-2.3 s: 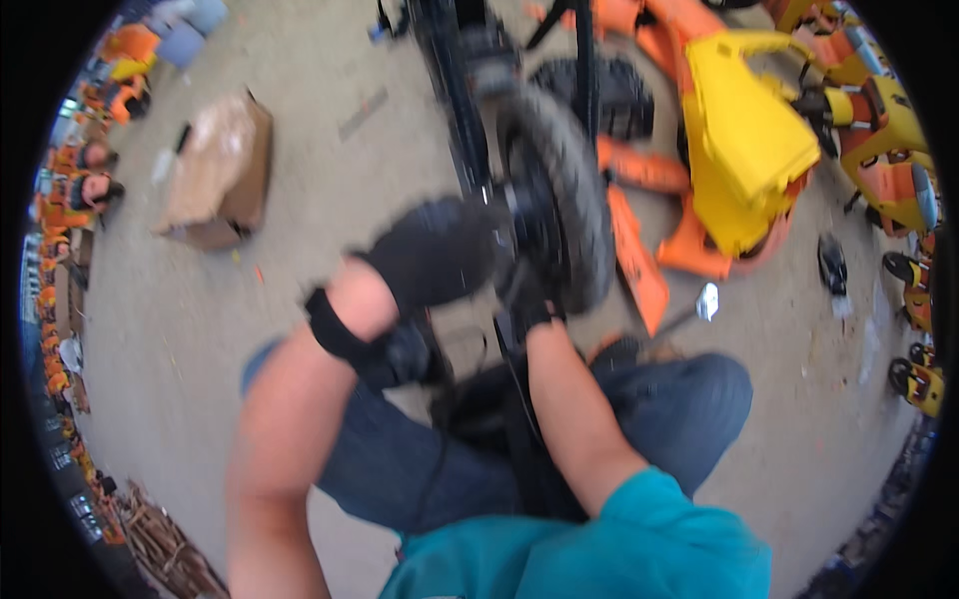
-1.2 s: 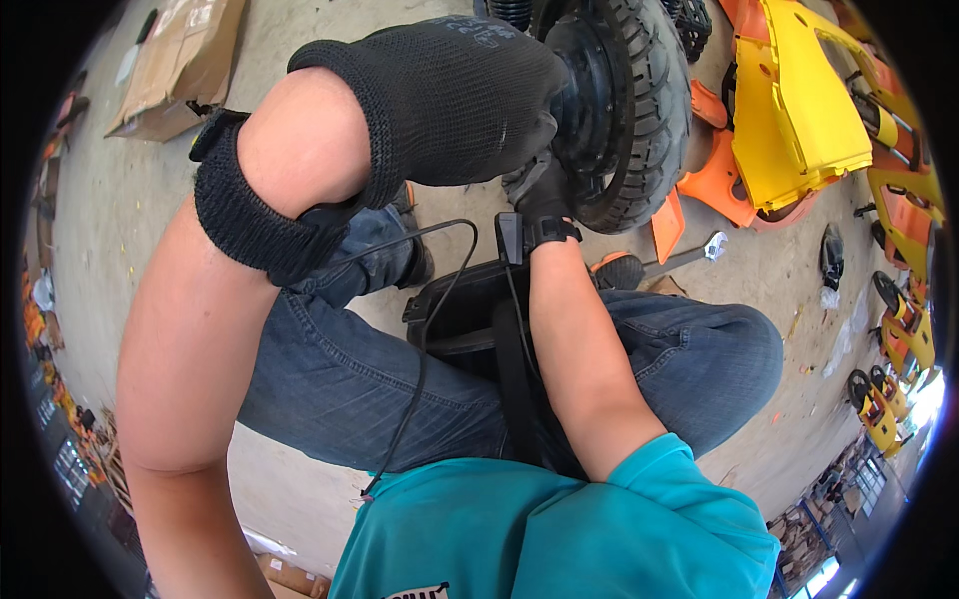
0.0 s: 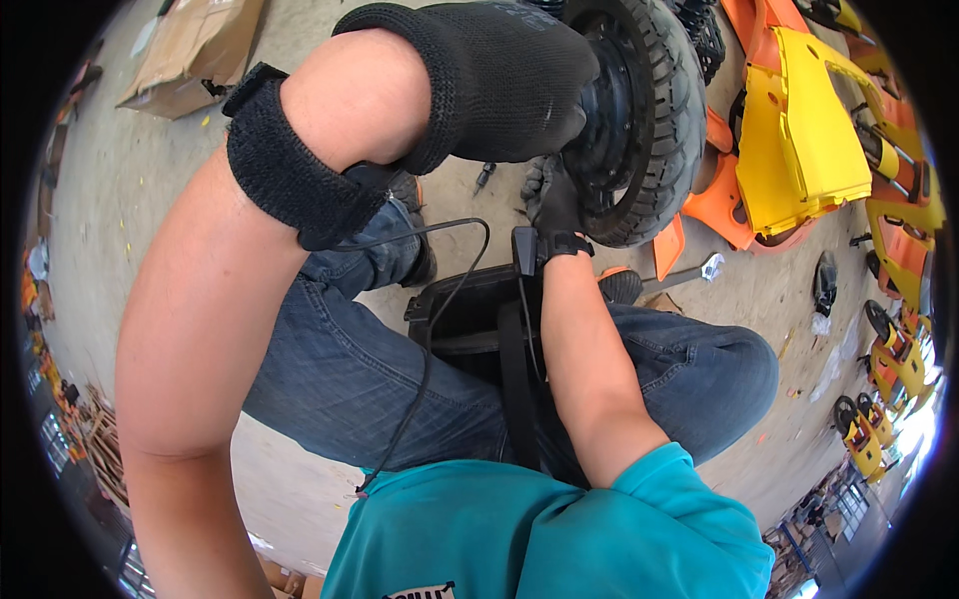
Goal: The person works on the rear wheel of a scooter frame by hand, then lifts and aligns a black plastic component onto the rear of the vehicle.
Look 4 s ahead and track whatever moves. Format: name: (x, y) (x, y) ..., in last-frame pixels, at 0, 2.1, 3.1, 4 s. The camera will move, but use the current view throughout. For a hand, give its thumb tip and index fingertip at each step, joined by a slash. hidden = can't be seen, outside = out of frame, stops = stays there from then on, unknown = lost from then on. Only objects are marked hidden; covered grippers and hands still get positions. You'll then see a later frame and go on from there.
left hand: (577, 118)/(544, 110) (558, 119)/(533, 115) (555, 126)/(540, 121) (552, 100)/(533, 95)

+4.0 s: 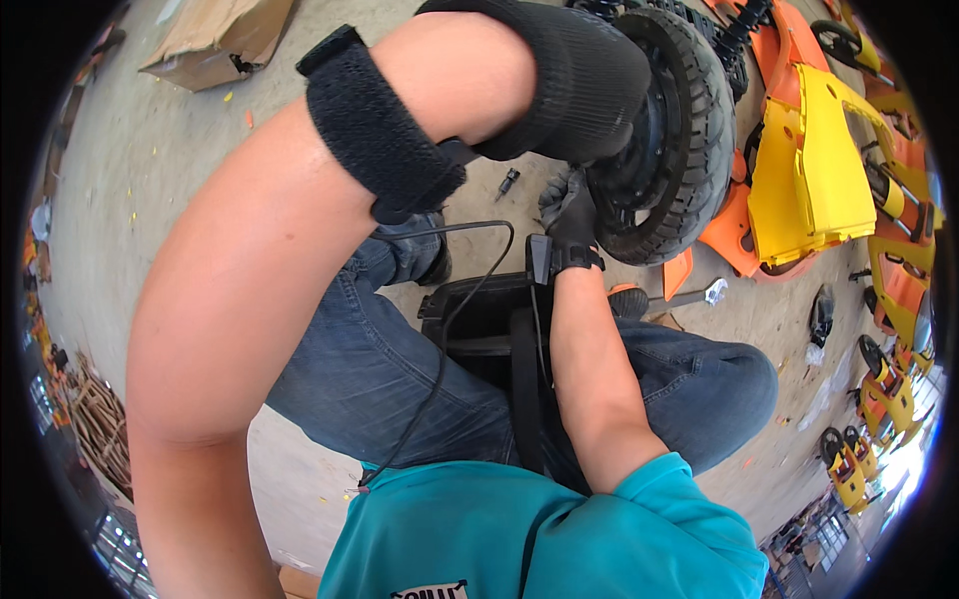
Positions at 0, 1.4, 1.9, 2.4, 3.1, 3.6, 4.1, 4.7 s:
scooter rear wheel with black tire: (662, 138) (678, 113) (649, 140) (654, 141) (657, 125) (644, 118) stops
left hand: (611, 124)/(588, 115) (545, 39)/(528, 8) (567, 56)/(548, 24) (546, 55)/(529, 29) (638, 226)/(626, 212) (610, 208)/(606, 194) (246, 34)/(260, 37) unknown
right hand: (578, 167)/(566, 175) (603, 132)/(607, 121) (664, 138)/(709, 134) (766, 184)/(757, 187) (690, 167)/(742, 120) (759, 135)/(744, 134) outside outside

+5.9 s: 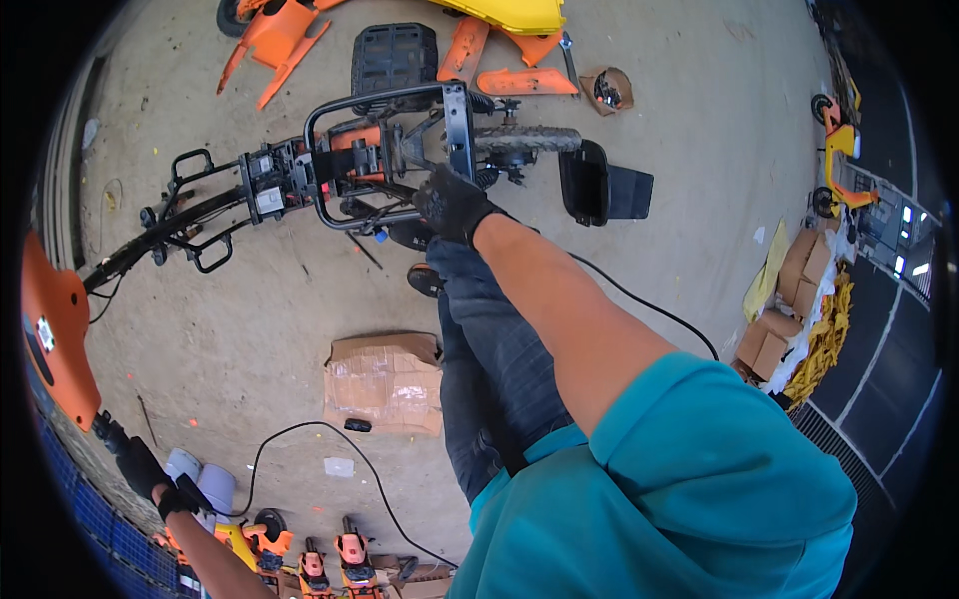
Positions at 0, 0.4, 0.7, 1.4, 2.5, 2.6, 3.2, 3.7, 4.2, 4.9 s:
black scooter frame with orange handlebar cover: (307, 168) (308, 173) (312, 177) (290, 180) (318, 176) (318, 177) (288, 182) (279, 184) (282, 173) (271, 177)
left hand: (131, 441)/(116, 426) (125, 434)/(103, 414) (123, 428)/(102, 409) (123, 435)/(118, 435) (108, 420)/(98, 410) (108, 420)/(99, 410) (121, 433)/(118, 439) (121, 428)/(116, 437) (119, 428)/(105, 441) (124, 428)/(114, 431)
right hand: (430, 208)/(433, 205) (428, 200)/(430, 199) (424, 193)/(426, 190) (437, 192)/(427, 187) (421, 191)/(424, 186) (421, 191)/(423, 188) (436, 193)/(421, 183) stops

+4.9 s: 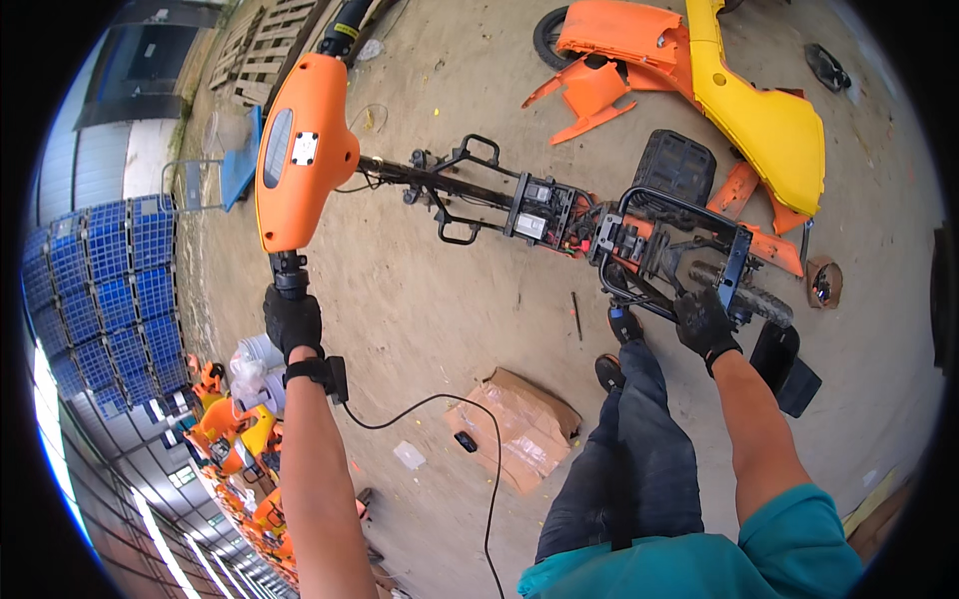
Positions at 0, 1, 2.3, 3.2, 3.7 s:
black scooter frame with orange handlebar cover: (577, 222) (588, 230) (667, 242) (658, 250) (661, 256)
left hand: (298, 296)/(284, 290) (292, 293)/(283, 287) (678, 294)/(664, 275) (706, 288)/(695, 273) (726, 288)/(698, 281)
right hand: (686, 317)/(681, 304) (682, 322)/(681, 312) (715, 289)/(715, 293) (755, 343)/(756, 332) (754, 373)/(751, 377)

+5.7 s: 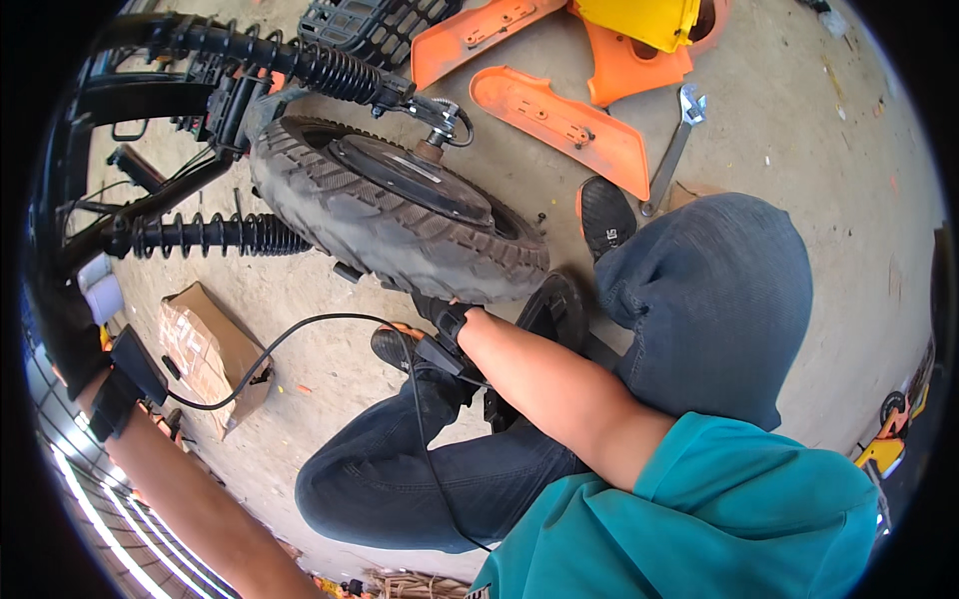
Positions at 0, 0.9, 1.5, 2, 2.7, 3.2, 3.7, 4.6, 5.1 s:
black scooter frame with orange handlebar cover: (195, 105) (176, 119) (172, 106) (183, 98) (262, 196) (325, 196) (225, 151) (244, 164) (298, 181)
right hand: (394, 281)/(390, 278) (420, 271)/(414, 274) (417, 253)/(406, 268) (411, 276)/(405, 282) (416, 249)/(408, 250) (449, 224)/(442, 225) (446, 232)/(440, 237) (449, 229)/(444, 238) (447, 221)/(446, 233)

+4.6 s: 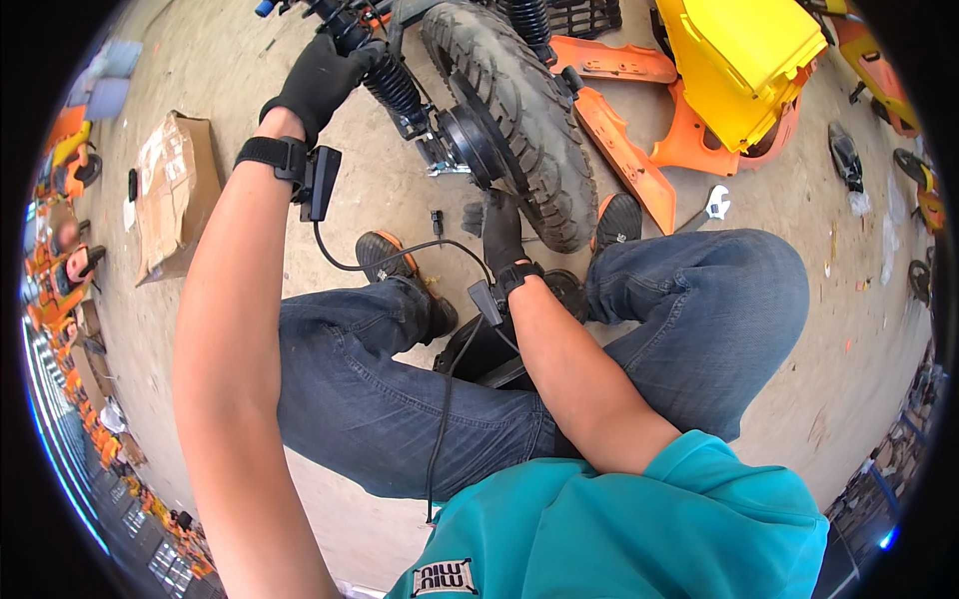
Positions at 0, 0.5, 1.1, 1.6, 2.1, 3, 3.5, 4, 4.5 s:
black scooter frame with orange handlebar cover: (367, 27) (402, 70) hidden hidden hidden hidden (429, 97) stops
left hand: (373, 53)/(362, 50) (388, 45)/(379, 39) (390, 33)/(381, 34) (395, 40)/(365, 33) (390, 36)/(354, 39) (385, 28)/(366, 35) (385, 34)/(362, 40) (383, 39)/(366, 45) (381, 39)/(374, 38)
right hand: (490, 189)/(479, 195) (492, 182)/(485, 191) (496, 168)/(473, 171) (476, 170)/(460, 164) (488, 173)/(472, 170) (493, 175)/(490, 183) (494, 176)/(486, 179) (498, 175)/(488, 185) (492, 180)/(488, 187)

